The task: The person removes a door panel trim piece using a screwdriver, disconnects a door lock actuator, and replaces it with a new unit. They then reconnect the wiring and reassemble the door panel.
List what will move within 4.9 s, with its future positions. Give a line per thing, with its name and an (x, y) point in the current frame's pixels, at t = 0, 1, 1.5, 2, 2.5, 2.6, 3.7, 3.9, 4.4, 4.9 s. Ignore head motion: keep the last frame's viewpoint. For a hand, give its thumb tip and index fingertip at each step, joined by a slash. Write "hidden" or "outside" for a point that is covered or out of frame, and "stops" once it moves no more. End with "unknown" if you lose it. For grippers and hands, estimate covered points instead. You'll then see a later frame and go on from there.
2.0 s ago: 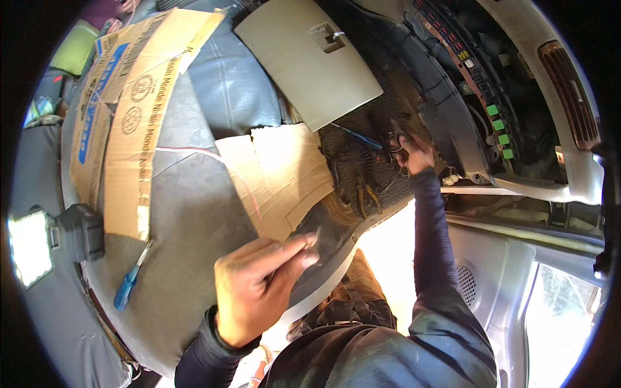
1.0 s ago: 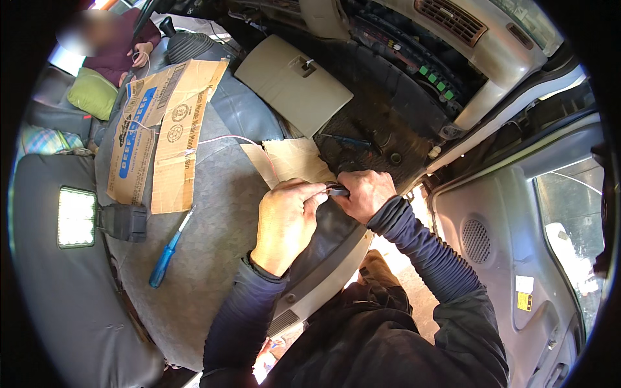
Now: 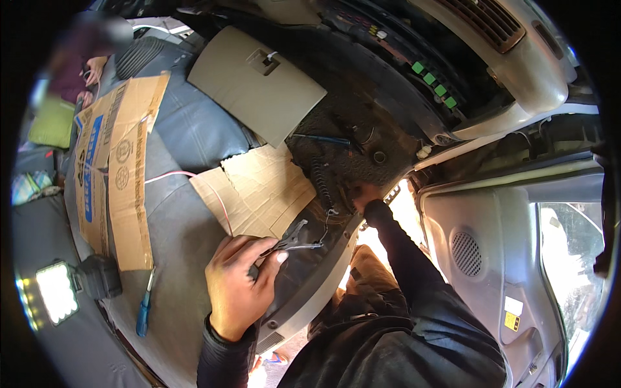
black circuit tester with coiled cord and clip: (323, 189) (430, 329) outside hidden outside outside outside stops
left hand: (276, 253)/(270, 244) (371, 322)/(368, 310) (313, 353)/(328, 340) (516, 360)/(540, 342) (519, 361)/(531, 359) (520, 360)/(532, 360) stops
right hand: (341, 193)/(347, 181) (441, 309)/(454, 308) outside unknown

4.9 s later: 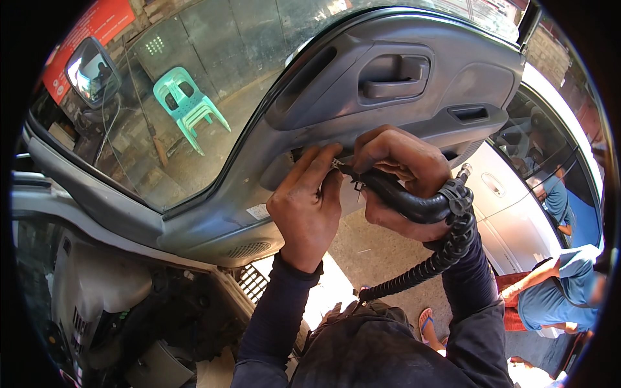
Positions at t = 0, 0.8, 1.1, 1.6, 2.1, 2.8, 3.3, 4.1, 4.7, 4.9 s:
black circuit tester with coiled cord and clip: (406, 201) (407, 202) (411, 204) (413, 205) (430, 202) (452, 172) outside outside outside hidden
small white wiring connector: (336, 163) (337, 163) (337, 163) (337, 163) (334, 166) (309, 173) stops
left hand: (335, 171)/(334, 148) (334, 172)/(333, 148) (335, 171)/(333, 147) (334, 172)/(331, 148) (339, 172)/(330, 150) (337, 202)/(298, 164) outside outside outside (338, 346)/(318, 324)
right hand: (376, 191)/(368, 166) (378, 196)/(371, 168) (382, 197)/(372, 169) (380, 199)/(371, 169) (393, 191)/(383, 161) (402, 164)/(397, 137) unknown

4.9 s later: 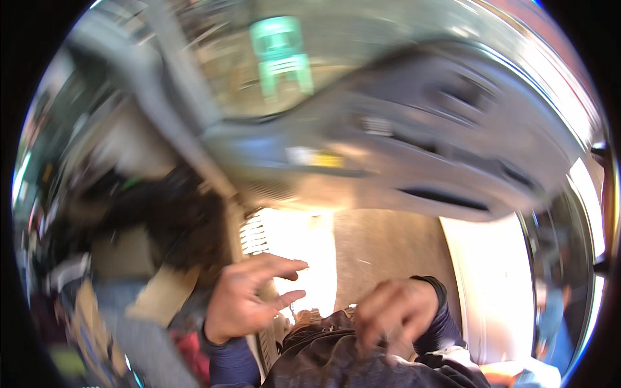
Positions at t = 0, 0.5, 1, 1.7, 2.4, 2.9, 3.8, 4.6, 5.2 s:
white truck door with grey inner panel: (378, 112) (378, 112) (378, 112) (381, 207) (406, 328) (252, 212) hidden hidden hidden
left hand: (311, 299)/(310, 266) (484, 272)/(487, 264) (528, 241)/(529, 238) (491, 233)/(491, 230) (490, 296)/(488, 292) (417, 196)/(411, 194) (274, 155)/(279, 154) (170, 115)/(172, 116) (121, 100)/(122, 101)
right hand: (381, 363)/(359, 349) (543, 330)/(541, 321) (563, 263)/(561, 263) (577, 225)/(576, 226) (534, 185)/(526, 195) (427, 174)/(429, 177) (282, 69)/(283, 70) (208, 74)/(212, 76) (168, 67)/(173, 67)

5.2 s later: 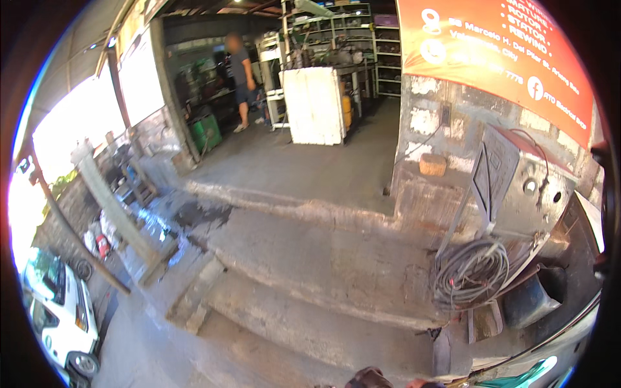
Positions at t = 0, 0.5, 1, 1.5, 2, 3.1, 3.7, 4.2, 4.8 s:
left hand: outside (253, 301)/(257, 300) (264, 216)/(266, 219) (323, 129)/(323, 131) (336, 107)/(335, 110) (395, 89)/(394, 91) (413, 89)/(413, 90) (420, 90)/(420, 90) (433, 96)/(433, 100)
right hand: outside (386, 317)/(391, 320) (372, 224)/(376, 235) (374, 155)/(375, 163) (393, 133)/(392, 136) (428, 94)/(429, 97) (453, 107)/(451, 107) (445, 94)/(445, 95) (438, 99)/(438, 99)

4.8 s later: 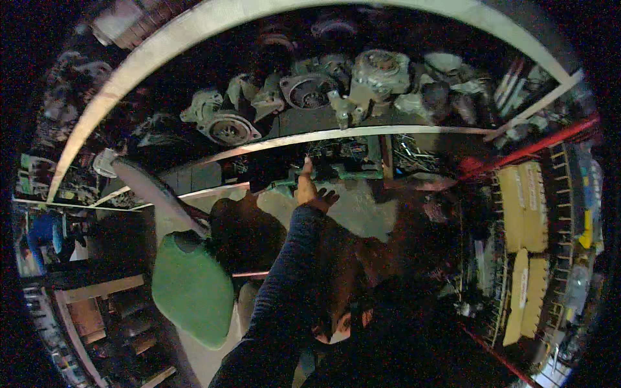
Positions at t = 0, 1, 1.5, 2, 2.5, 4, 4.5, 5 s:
green case of scrap wires: (325, 167) (312, 194) (307, 192) (312, 191) (311, 185) (322, 185) (317, 183) (316, 178)
blue wire: hidden hidden hidden (374, 161) (338, 199) (351, 193) (361, 196) (372, 216)
left hand: (312, 164)/(316, 169) (318, 225)/(324, 229) (322, 224)/(327, 229) (324, 221)/(328, 224) (325, 222)/(327, 223) (333, 228)/(330, 227) (332, 218)/(323, 214) (331, 224)/(326, 218)
right hand: (351, 253)/(353, 248) (334, 186)/(337, 179) (309, 194)/(304, 185) (368, 175)/(368, 162) (338, 204)/(335, 198) (368, 179)/(358, 185) (363, 186)/(357, 184) (393, 222)/(392, 209)

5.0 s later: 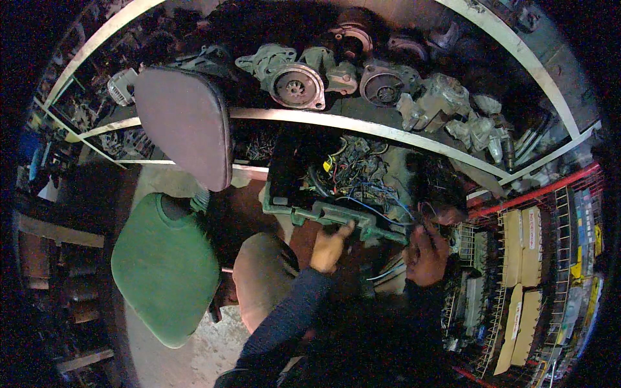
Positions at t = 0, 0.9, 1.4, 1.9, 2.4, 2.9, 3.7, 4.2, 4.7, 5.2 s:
blue wire: (400, 221) (471, 235) (417, 238) (327, 269) (337, 323) (338, 317) (345, 277) (351, 279) (344, 268) (336, 265)
left hand: (352, 224)/(344, 218) (237, 237)/(248, 234) (159, 288)/(165, 278) (169, 311)/(177, 300) (333, 267)/(341, 263) (332, 309)/(342, 293) (257, 270)/(265, 265) (331, 280)/(327, 280) (346, 281)/(346, 273) (341, 279)/(342, 268)
right hand: (421, 229)/(420, 218) (466, 233)/(467, 226) (403, 234)/(385, 227) (324, 270)/(328, 273) (330, 331)/(330, 321) (325, 332)/(324, 324) (377, 285)/(373, 276) (365, 249)/(363, 243) (366, 190)/(369, 188) (367, 185)/(366, 183)

